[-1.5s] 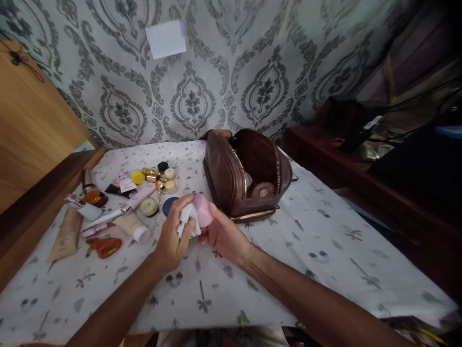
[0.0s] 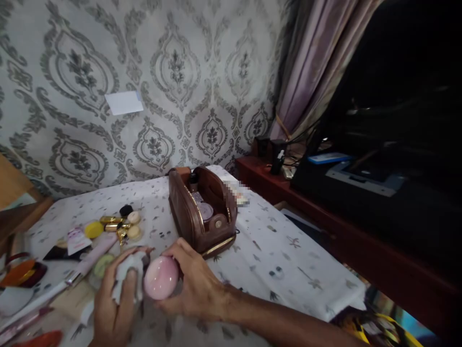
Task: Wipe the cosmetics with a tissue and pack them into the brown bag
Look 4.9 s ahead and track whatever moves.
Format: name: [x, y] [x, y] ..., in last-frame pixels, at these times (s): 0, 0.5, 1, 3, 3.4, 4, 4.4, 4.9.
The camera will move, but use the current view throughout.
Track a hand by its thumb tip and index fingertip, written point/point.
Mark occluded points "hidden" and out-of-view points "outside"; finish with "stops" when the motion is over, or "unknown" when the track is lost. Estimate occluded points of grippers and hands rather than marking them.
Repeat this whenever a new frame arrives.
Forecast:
white tissue: [129, 273] [145, 277] [158, 281] [153, 272] [146, 276] [139, 282] hidden hidden
pink round jar: [161, 278] [196, 169] hidden [197, 192] stops
right hand: [153, 307]/[161, 263] [193, 176]/[193, 163] [182, 185]/[182, 180] unknown

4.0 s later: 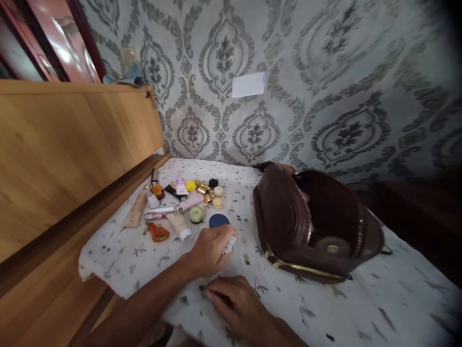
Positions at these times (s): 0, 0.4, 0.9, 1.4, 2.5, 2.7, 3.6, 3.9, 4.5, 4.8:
white tissue: [230, 244] hidden hidden hidden [212, 247] [217, 223] [248, 245] [238, 231] [228, 260] [228, 261]
amber jar with gold lid: [158, 192] [158, 192] hidden hidden [233, 259] [237, 264] [237, 264] [237, 264] hidden hidden
round jar with navy lid: [219, 222] [219, 222] [219, 222] [219, 222] [219, 222] [219, 222] [234, 238] [240, 245] [245, 249] [245, 248]
left hand: [228, 245]/[235, 244] [190, 208]/[189, 205] [171, 196]/[168, 192] [176, 187]/[174, 182] [215, 247]/[225, 236] [227, 228]/[225, 216] [257, 250]/[264, 233] [244, 225]/[251, 223] [242, 219]/[243, 229] [246, 225]/[242, 229]
right hand: [210, 291]/[206, 304] [207, 290]/[204, 303] [211, 292]/[209, 308] [211, 288]/[209, 302] [226, 266]/[225, 255] [230, 260]/[229, 249] [235, 258]/[240, 235] [232, 259]/[240, 235] [233, 262]/[243, 229] [233, 261]/[245, 227]

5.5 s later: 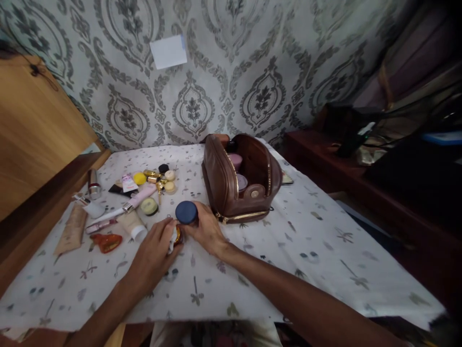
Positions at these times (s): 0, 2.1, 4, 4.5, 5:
white tissue: [173, 238] hidden hidden [165, 226] [157, 214]
amber jar with gold lid: [178, 235] [185, 241] [241, 165] stops
left hand: [178, 241]/[178, 222] [170, 233]/[164, 221] unknown
right hand: [181, 224]/[185, 206] [176, 258]/[172, 222] [240, 141]/[235, 141] [214, 178]/[213, 184] [187, 228]/[193, 194]

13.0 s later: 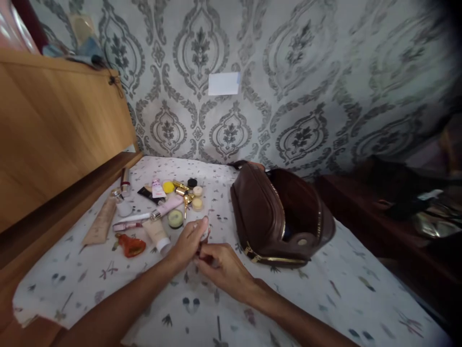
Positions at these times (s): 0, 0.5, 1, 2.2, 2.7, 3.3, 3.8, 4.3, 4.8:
white tissue: hidden hidden [197, 230] hidden hidden [149, 190] [184, 221] [200, 231] [204, 238]
black tube with silver cap: [148, 194] [148, 194] [148, 194] [157, 201] [148, 192] [132, 177] [202, 248] [208, 249] [210, 247]
left hand: [208, 214]/[203, 237] [206, 216]/[197, 233] [204, 227]/[208, 227] [147, 203]/[157, 200] [154, 207]/[163, 203] [155, 189]/[151, 192] [199, 221]/[196, 216] [209, 206]/[206, 212] [219, 221]/[213, 216]
right hand: [197, 262]/[205, 270] [193, 262]/[199, 271] [196, 262]/[201, 271] [191, 262]/[200, 272] [195, 265]/[202, 274] [195, 263]/[202, 271] [212, 253]/[201, 255] [218, 250]/[202, 255] [209, 253]/[205, 252]

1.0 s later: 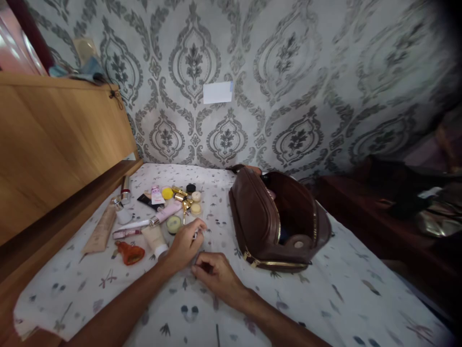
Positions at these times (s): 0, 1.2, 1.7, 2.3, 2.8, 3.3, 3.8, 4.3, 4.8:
white tissue: [195, 235] hidden hidden [147, 197] [180, 226] [196, 236] [201, 243] [205, 243] [205, 251]
black tube with silver cap: [147, 200] [156, 208] [147, 199] [131, 185] [199, 253] [205, 254] [208, 252] [210, 240] [204, 265]
left hand: [201, 232]/[206, 232] [146, 210]/[156, 206] [154, 213]/[162, 209] [153, 196]/[149, 199] [195, 226]/[192, 221] [204, 210]/[202, 217] [214, 225]/[210, 221] [208, 225]/[209, 218] [221, 242]/[217, 237]
right hand: [194, 268]/[199, 277] [189, 267]/[198, 278] [193, 271]/[201, 280] [193, 269]/[200, 277] [208, 257]/[199, 260] [214, 254]/[199, 261] [205, 258]/[203, 257] [208, 259]/[212, 256] [223, 240]/[217, 235]

